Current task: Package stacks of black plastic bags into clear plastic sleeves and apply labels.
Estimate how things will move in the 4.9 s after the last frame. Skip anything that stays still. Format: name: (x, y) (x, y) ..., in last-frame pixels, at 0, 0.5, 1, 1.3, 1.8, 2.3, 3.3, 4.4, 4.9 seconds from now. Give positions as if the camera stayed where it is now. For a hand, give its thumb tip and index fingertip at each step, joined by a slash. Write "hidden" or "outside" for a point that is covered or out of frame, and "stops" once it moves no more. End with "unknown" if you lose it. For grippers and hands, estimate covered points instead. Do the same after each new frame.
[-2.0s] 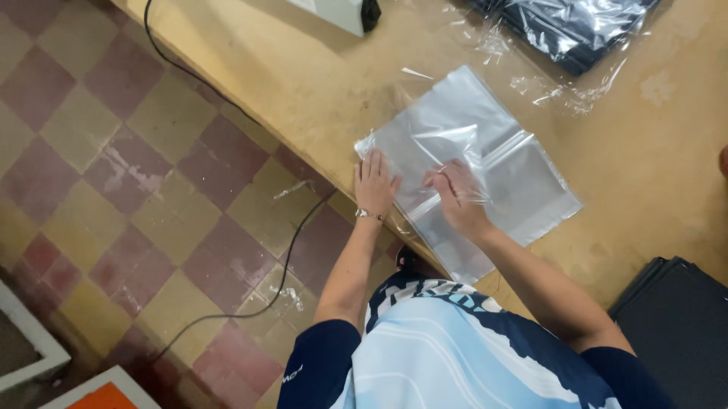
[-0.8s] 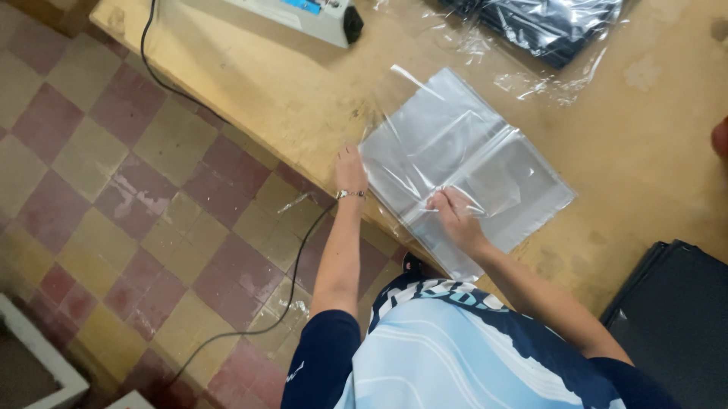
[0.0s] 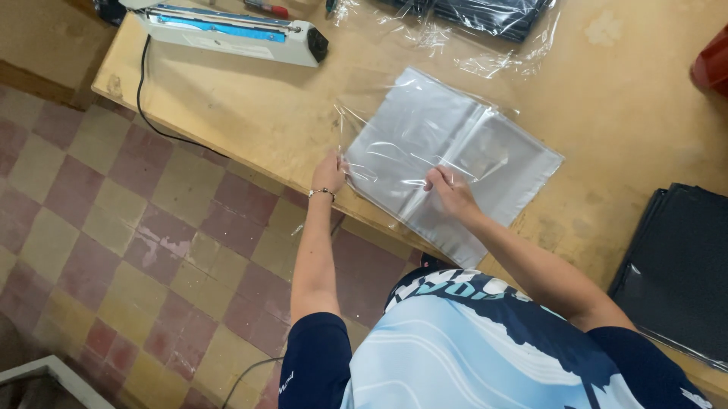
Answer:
clear plastic sleeve: (419, 148) (444, 144) (525, 196) (614, 206) outside outside outside outside outside
left hand: (347, 165)/(340, 163) (398, 185)/(399, 148) (505, 161)/(518, 163) (600, 111)/(610, 117) outside outside outside outside (623, 189)/(621, 184)
right hand: (428, 169)/(426, 188) (439, 170)/(439, 172) (575, 203)/(641, 174) outside/(723, 194) outside outside outside outside outside

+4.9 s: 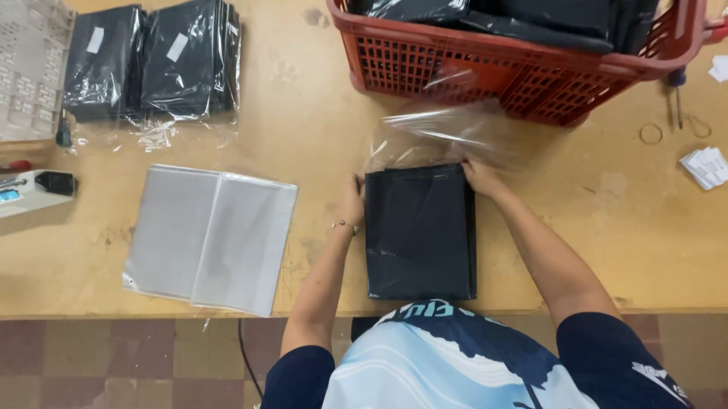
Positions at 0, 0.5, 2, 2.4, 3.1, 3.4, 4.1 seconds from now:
clear plastic sleeve: (435, 134) (437, 145) (434, 146) (436, 151) (429, 156) stops
stack of black plastic bags: (420, 233) (422, 239) (427, 240) (435, 243) (430, 239) (428, 238) (423, 243)
left hand: (365, 186)/(362, 183) (381, 197)/(383, 188) (376, 188)/(358, 190) (384, 189)/(370, 199) (363, 213)/(367, 212) (369, 213)/(363, 216) (368, 202)/(370, 194)
right hand: (461, 164)/(458, 160) (457, 179)/(453, 184) (454, 196)/(473, 197) (466, 187)/(481, 205) (479, 195)/(475, 181) (468, 193)/(460, 180) (463, 190)/(459, 183)

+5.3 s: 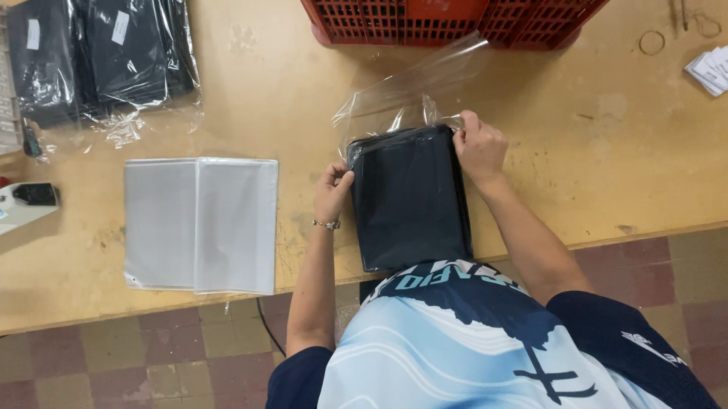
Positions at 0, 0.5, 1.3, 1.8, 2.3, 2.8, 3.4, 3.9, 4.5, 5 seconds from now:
clear plastic sleeve: (404, 111) (403, 133) (407, 173) (413, 182) (351, 141) (400, 168) (404, 162) (408, 161) (404, 162) (410, 154)
stack of black plastic bags: (408, 199) (409, 198) (410, 202) (417, 188) (354, 129) (381, 155) (385, 156) (385, 156) (385, 156) (389, 151)
small white paper label: hidden hidden hidden hidden hidden hidden (707, 68) (697, 70) (706, 70) (581, 153)
left hand: (352, 173)/(348, 172) (351, 190)/(345, 195) (361, 248)/(363, 245) (332, 207)/(333, 220) (217, 157)/(197, 202) (413, 253)/(399, 268) (459, 246)/(438, 250) (455, 233)/(444, 234) (448, 233)/(441, 233) (446, 225)/(448, 230)
right hand: (462, 131)/(464, 118) (465, 159)/(470, 166) (473, 206)/(476, 203) (484, 158)/(489, 165) (470, 3)/(485, 16) (503, 120)/(504, 132) (721, 74)/outside (714, 81)/(724, 74) (719, 79)/outside (602, 152)/(596, 138)

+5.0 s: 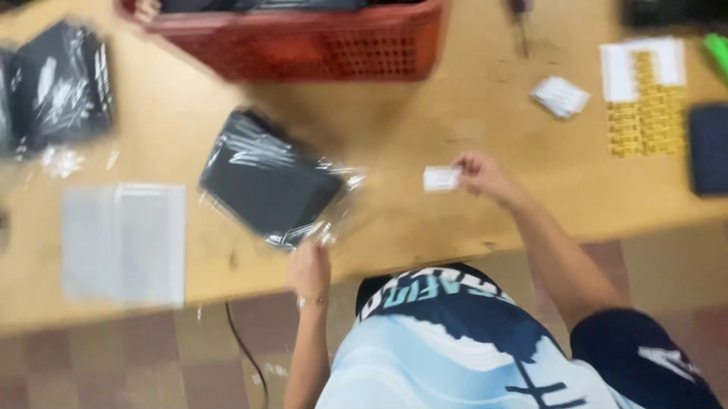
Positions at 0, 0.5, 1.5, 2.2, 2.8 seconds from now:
clear plastic sleeve: (280, 184) (264, 191) (286, 188) (229, 215) (44, 79)
stack of black plastic bags: (271, 180) (264, 179) (287, 176) (234, 201) (74, 60)
small white paper label: (441, 178) (281, 214) (257, 165) (202, 174) (7, 32)
left hand: (319, 247)/(318, 252) (321, 264)/(315, 272) (281, 245)/(272, 242) (191, 244)/(201, 238) (21, 113)/(22, 115)
right hand: (458, 178)/(453, 165) (292, 212)/(275, 194) (303, 163)/(324, 141) (266, 199)/(277, 195) (53, 77)/(63, 61)

